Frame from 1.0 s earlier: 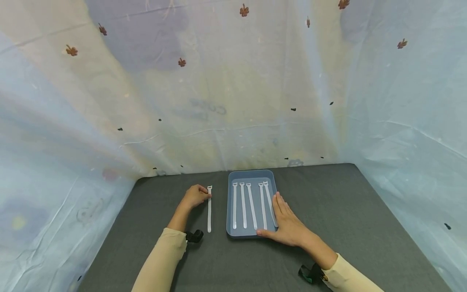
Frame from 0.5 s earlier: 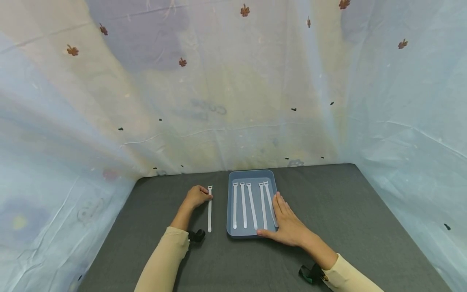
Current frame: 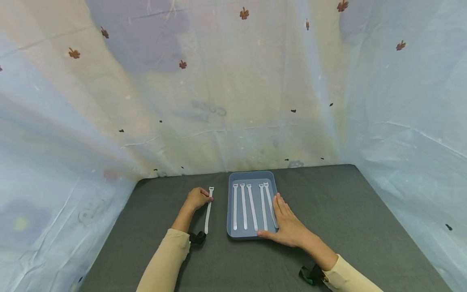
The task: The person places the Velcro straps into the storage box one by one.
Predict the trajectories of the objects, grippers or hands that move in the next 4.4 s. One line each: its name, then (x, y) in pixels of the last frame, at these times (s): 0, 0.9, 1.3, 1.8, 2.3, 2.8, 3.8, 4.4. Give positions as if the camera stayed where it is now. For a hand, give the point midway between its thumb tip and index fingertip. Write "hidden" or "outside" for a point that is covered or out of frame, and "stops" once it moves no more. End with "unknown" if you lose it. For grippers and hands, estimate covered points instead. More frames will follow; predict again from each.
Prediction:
white Velcro strap: (209, 210) (208, 209) (208, 209) (208, 208) (211, 205) (217, 195) (237, 186) (253, 190)
left hand: (207, 199) (206, 199) (206, 199) (208, 199) (212, 193) (216, 184) (233, 176) (249, 180)

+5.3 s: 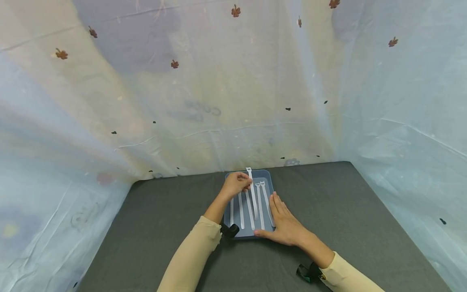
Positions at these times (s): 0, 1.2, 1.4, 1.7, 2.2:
white Velcro strap: (254, 193) (255, 205) stops
left hand: (249, 181) (250, 193) stops

